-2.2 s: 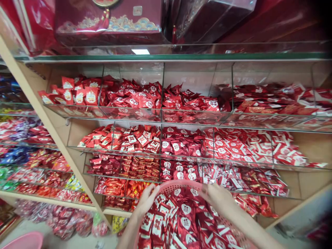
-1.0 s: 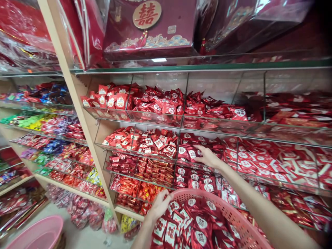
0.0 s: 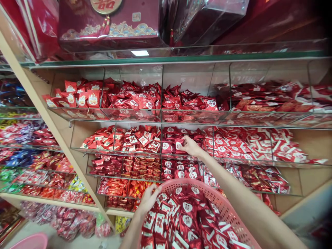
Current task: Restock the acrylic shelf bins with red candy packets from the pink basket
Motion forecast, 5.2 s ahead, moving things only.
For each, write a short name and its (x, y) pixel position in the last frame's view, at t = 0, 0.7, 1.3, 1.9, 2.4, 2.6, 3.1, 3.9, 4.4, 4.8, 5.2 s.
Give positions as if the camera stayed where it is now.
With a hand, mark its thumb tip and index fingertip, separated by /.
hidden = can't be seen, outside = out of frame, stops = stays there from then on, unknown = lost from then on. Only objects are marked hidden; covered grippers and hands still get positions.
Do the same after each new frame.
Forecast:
pink plastic basket of candy packets: (192, 225) (194, 234) (195, 236) (194, 239) (194, 240) (194, 241) (194, 240) (195, 239) (194, 231) (190, 224) (192, 225)
dark red candy packet: (178, 146) (198, 181) (194, 203) (197, 208) (195, 208) (198, 212) (196, 213) hidden hidden hidden hidden
right hand: (178, 148)/(181, 142) (196, 176)/(194, 177) (196, 199)/(191, 189) (195, 214)/(192, 198) (195, 199)/(191, 200) (196, 203)/(197, 203) (198, 208)/(202, 210) (191, 210)/(193, 206) (191, 208)/(190, 201) (184, 184)/(185, 184) (165, 149)/(166, 141)

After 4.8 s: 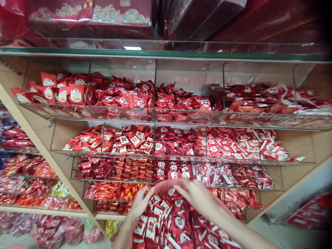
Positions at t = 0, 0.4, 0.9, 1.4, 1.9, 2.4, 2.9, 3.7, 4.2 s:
pink plastic basket of candy packets: (183, 227) (184, 227) (188, 235) (188, 239) (188, 240) (188, 242) (188, 243) (187, 239) (188, 235)
dark red candy packet: (159, 147) (159, 147) (162, 146) (182, 159) (200, 212) (195, 209) (193, 209) (193, 209) hidden
right hand: (177, 187)/(178, 186) (158, 149)/(159, 141) (161, 147)/(163, 143) (192, 155)/(192, 157) (205, 208)/(212, 214) (201, 208)/(207, 213) (202, 209)/(199, 209) (195, 215)/(194, 206) (167, 148)/(165, 144)

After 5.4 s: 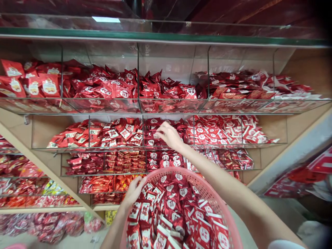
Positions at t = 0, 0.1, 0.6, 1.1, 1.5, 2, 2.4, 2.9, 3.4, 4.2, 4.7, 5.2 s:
dark red candy packet: (157, 136) (162, 136) (172, 207) (169, 211) (167, 217) (167, 217) (167, 217) (167, 217) (167, 217) (167, 217) hidden hidden
dark red candy packet: hidden hidden hidden hidden hidden hidden (151, 140) (152, 136) (169, 188) (171, 205) (166, 212) (166, 213)
right hand: (157, 133)/(157, 134) (167, 135)/(167, 136) (177, 206)/(182, 203) (174, 209)/(177, 208) (172, 203)/(179, 209) (150, 140)/(156, 139) (146, 146)/(152, 138) (151, 140)/(153, 133) (170, 195)/(173, 186) (173, 207)/(174, 204) (169, 227)/(165, 215) (173, 217)/(172, 213)

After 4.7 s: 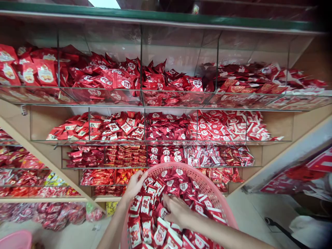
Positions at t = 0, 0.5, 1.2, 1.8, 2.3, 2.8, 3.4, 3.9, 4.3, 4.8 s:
pink plastic basket of candy packets: (178, 215) (179, 216) (180, 216) (179, 216) (178, 210) (178, 205) stops
right hand: (169, 220)/(165, 207) (173, 210)/(172, 206) (176, 201)/(177, 199) (177, 208)/(173, 197) (162, 163)/(166, 161) (175, 130)/(175, 128) (175, 136)/(177, 129) (174, 133)/(176, 123) (175, 131)/(176, 123) (160, 141)/(158, 139)

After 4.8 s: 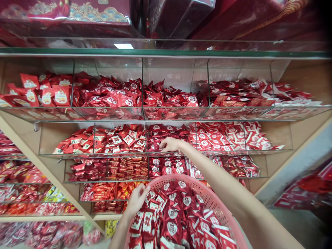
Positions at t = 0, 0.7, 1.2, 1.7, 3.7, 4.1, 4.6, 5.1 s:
pink plastic basket of candy packets: (183, 224) (183, 223) (184, 231) (184, 235) (183, 230) (183, 229) (184, 232) (184, 235)
dark red candy packet: hidden (157, 146) (162, 151) (190, 212) (188, 238) stops
dark red candy packet: hidden hidden hidden (180, 143) (180, 143) (178, 145) (179, 141) (186, 208)
right hand: (161, 153)/(160, 150) (155, 152)/(162, 153) (166, 152)/(163, 152) (190, 212)/(189, 211) (177, 184)/(179, 191) (175, 149)/(176, 149) (179, 137)/(180, 140) (189, 214)/(185, 206)

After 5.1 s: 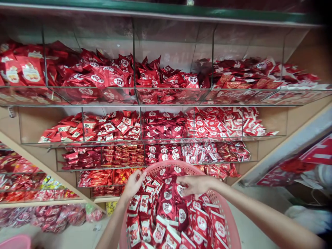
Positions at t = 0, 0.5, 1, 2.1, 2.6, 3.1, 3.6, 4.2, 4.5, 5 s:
dark red candy packet: (181, 191) (183, 205) (183, 209) (182, 207) (182, 207) (182, 207) (182, 207) hidden hidden hidden
dark red candy packet: hidden hidden (174, 130) (174, 130) (170, 133) (171, 127) (173, 175) (180, 205) (182, 211) (183, 214)
right hand: (184, 196)/(180, 189) (189, 208)/(180, 204) (186, 203)/(175, 195) (169, 134)/(171, 134) (168, 135)/(170, 132) (177, 123)/(176, 126) (173, 166)/(174, 167) (178, 196)/(176, 199) (179, 202)/(177, 205) (181, 203)/(178, 207)

